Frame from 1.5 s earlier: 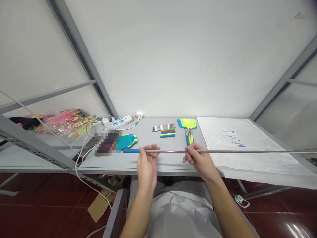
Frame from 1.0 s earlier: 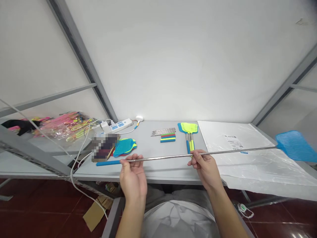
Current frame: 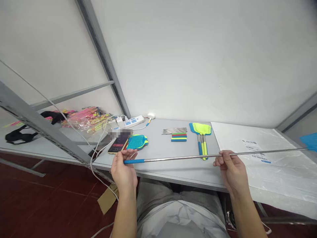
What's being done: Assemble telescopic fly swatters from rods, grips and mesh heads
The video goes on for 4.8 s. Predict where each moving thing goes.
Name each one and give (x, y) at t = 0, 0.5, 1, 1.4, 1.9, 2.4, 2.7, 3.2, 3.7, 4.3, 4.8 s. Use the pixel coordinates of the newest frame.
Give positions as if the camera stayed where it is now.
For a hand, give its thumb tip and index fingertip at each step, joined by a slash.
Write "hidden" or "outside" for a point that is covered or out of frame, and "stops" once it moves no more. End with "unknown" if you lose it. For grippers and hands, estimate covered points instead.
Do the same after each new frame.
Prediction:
blue telescopic fly swatter: (223, 155) (230, 156) (229, 157) (216, 155) (211, 159) (197, 158) (199, 163) (213, 159) (229, 137) (219, 138) (212, 136)
left hand: (120, 152)/(125, 152) (153, 153)/(153, 155) (141, 150)/(138, 154) (127, 150)/(124, 156) (145, 151)/(143, 154) (120, 151)/(118, 155) (164, 155)/(165, 158) (187, 166)/(185, 162) (214, 163)/(210, 171) (207, 142)/(202, 145) (204, 141)/(202, 145)
right hand: (226, 152)/(222, 153) (209, 156)/(207, 156) (215, 156)/(209, 155) (232, 152)/(225, 152) (206, 158)/(202, 156) (248, 152)/(229, 145) (211, 158)/(200, 149) (218, 156)/(206, 147) (222, 151)/(228, 144) (217, 146)/(220, 140) (210, 142)/(211, 137)

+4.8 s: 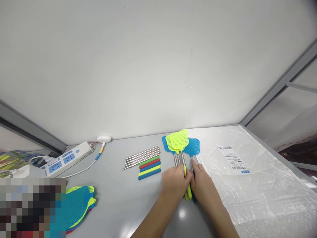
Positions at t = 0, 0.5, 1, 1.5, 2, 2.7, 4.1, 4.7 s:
blue telescopic fly swatter: (193, 159) (193, 162) (193, 165) (193, 164) (193, 162) (193, 163) (191, 166) (191, 166)
blue handle grip: (150, 175) (150, 175) (150, 175) (150, 175) (150, 175) (150, 175) (150, 175) (155, 192)
left hand: (185, 171)/(183, 176) (192, 172)/(189, 178) (184, 168)/(180, 173) (183, 202)/(183, 194) (187, 203)/(183, 188) (193, 202)/(186, 182) (140, 199)/(142, 187) (139, 201)/(143, 198)
right hand: (192, 170)/(191, 159) (202, 171)/(199, 163) (197, 173)/(195, 167) (194, 169)/(196, 176) (194, 170)/(195, 172) (194, 173)/(194, 169) (162, 180)/(165, 172) (139, 157)/(139, 153)

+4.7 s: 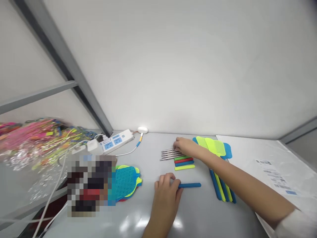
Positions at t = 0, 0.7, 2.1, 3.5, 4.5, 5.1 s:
blue handle grip: (189, 185) (189, 175) (189, 179) outside outside hidden
telescopic metal rod: hidden hidden (174, 149) outside hidden hidden
left hand: (179, 188)/(182, 186) (207, 191)/(209, 185) (180, 186)/(182, 180) outside unknown
right hand: (176, 150)/(175, 147) (223, 157)/(228, 165) (180, 150)/(179, 145) outside unknown

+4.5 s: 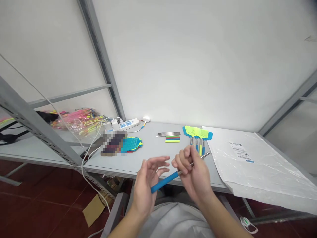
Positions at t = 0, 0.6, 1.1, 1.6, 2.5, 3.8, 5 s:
blue handle grip: (164, 182) (168, 179) (156, 177) (154, 161) (122, 164) (157, 171) hidden
telescopic metal rod: (193, 163) (196, 174) (179, 164) (156, 148) (119, 152) (167, 159) (170, 154)
blue mesh swatter head: (131, 144) (131, 144) (131, 144) (131, 144) (133, 145) (192, 139) (192, 145)
left hand: (145, 161)/(164, 162) (138, 155)/(159, 156) (126, 159)/(148, 162) (156, 157)/(158, 165) (118, 152)/(125, 161) (164, 169)/(167, 161) (162, 158)/(165, 155)
right hand: (194, 145)/(189, 157) (185, 161)/(180, 158) (169, 158)/(163, 163) (153, 139)/(148, 144) (132, 144)/(136, 139) (186, 140)/(184, 148) (187, 147)/(184, 149)

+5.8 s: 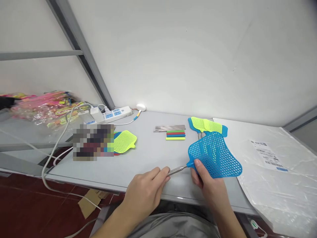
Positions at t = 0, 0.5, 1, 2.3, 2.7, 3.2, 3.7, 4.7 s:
blue handle grip: hidden hidden outside (27, 201) (55, 187) (35, 198) (38, 184) hidden
telescopic metal rod: (175, 171) (188, 197) (190, 211) (200, 189) (209, 180) (219, 192) (212, 182) (168, 171)
blue mesh swatter head: (214, 157) (218, 166) (221, 174) outside outside hidden outside outside
left hand: (165, 181)/(170, 172) (186, 202)/(189, 206) (189, 216)/(190, 230) (76, 194)/(80, 185) (116, 183)/(111, 184) (108, 183)/(106, 192) (109, 167)/(107, 180) (133, 170)/(147, 167)
right hand: (195, 160)/(202, 180) (192, 182)/(193, 191) (193, 199)/(192, 208) outside (315, 182)/(301, 181) (299, 189)/(281, 189) (288, 180)/(271, 182) (270, 172)/(251, 166)

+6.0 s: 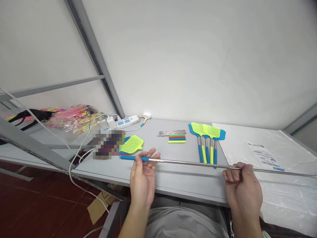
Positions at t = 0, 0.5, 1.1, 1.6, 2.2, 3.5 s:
blue handle grip: (134, 158) (153, 167) (127, 159) (144, 163) (140, 161) (191, 190)
telescopic metal rod: (218, 167) (220, 169) (205, 164) (195, 168) (176, 160) (203, 181)
blue mesh swatter head: hidden (290, 173) (301, 170) (266, 178) (222, 161) (225, 161)
left hand: (138, 155)/(146, 153) (163, 166)/(170, 166) (131, 157)/(138, 155) (152, 162)/(157, 162) (145, 158)/(150, 157) (204, 185)/(201, 193)
right hand: (248, 163)/(238, 165) (211, 166)/(203, 169) (244, 164)/(237, 163) (208, 169)/(205, 168) (226, 163)/(218, 162) (246, 160)/(236, 155)

